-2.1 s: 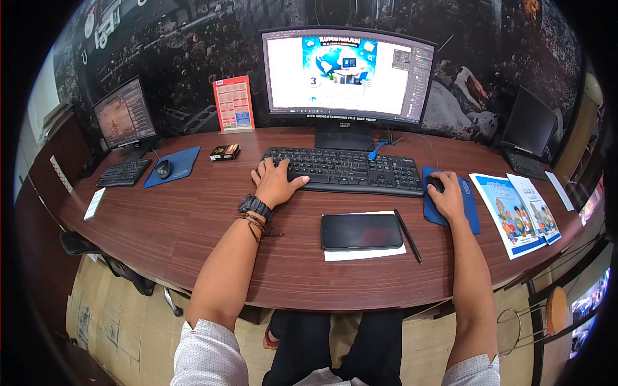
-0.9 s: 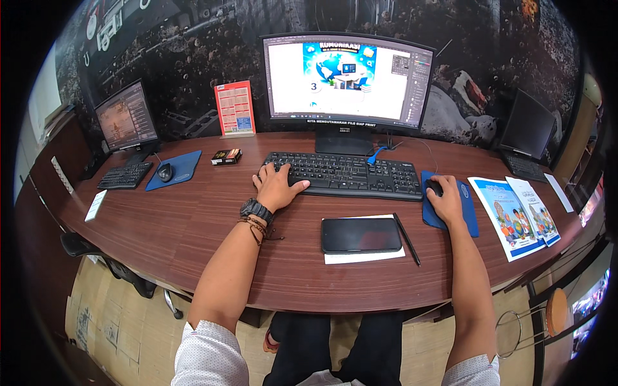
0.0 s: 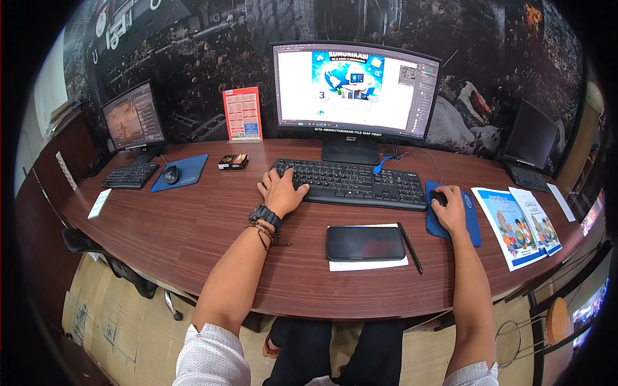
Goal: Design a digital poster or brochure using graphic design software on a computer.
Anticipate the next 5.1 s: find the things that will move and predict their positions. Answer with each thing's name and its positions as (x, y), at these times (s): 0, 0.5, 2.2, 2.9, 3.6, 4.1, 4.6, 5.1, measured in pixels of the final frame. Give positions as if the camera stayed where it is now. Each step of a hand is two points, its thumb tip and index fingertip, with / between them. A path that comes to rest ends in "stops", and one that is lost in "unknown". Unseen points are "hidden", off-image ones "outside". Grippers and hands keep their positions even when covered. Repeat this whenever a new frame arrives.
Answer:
left hand: (306, 187)/(289, 170) (306, 188)/(288, 171) (306, 187)/(289, 170) (306, 187)/(290, 171) (306, 187)/(290, 171) (356, 193)/(338, 171) (367, 185)/(341, 167) (362, 193)/(339, 177)

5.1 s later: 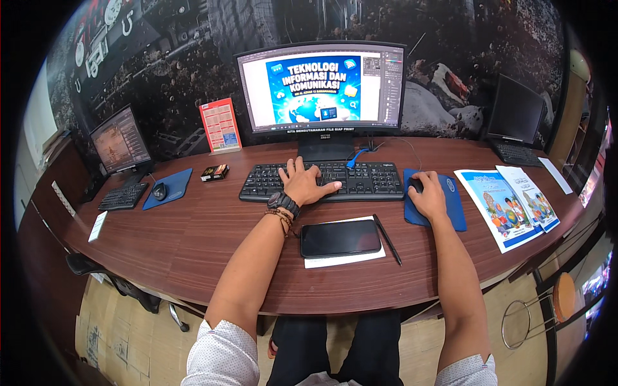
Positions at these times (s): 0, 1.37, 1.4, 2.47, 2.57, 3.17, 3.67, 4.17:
left hand: (338, 189)/(315, 176) (279, 188)/(261, 168) (279, 188)/(261, 168) unknown

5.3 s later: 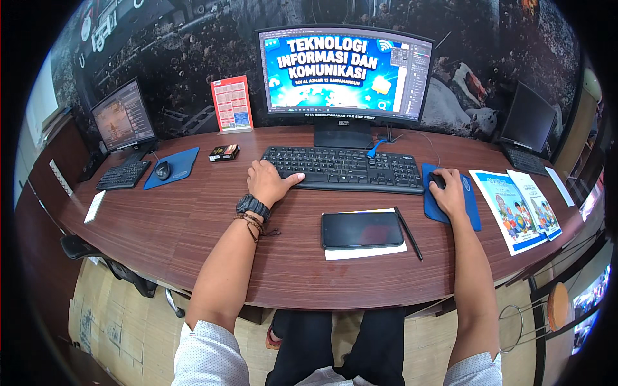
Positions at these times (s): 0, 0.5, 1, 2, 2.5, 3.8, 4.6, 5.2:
left hand: (302, 177)/(264, 168) (297, 173)/(273, 161) (278, 169)/(272, 163) (284, 167)/(273, 162) (283, 167)/(273, 162) (274, 171)/(276, 169) (274, 170)/(275, 166) (276, 167)/(276, 162)

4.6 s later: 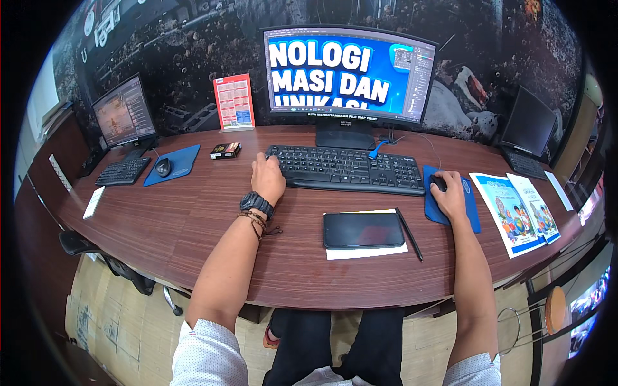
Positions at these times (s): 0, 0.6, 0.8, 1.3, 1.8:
left hand: (275, 169)/(276, 165) (277, 166)/(277, 161) (281, 165)/(277, 161) (285, 167)/(277, 159) (293, 170)/(278, 160)

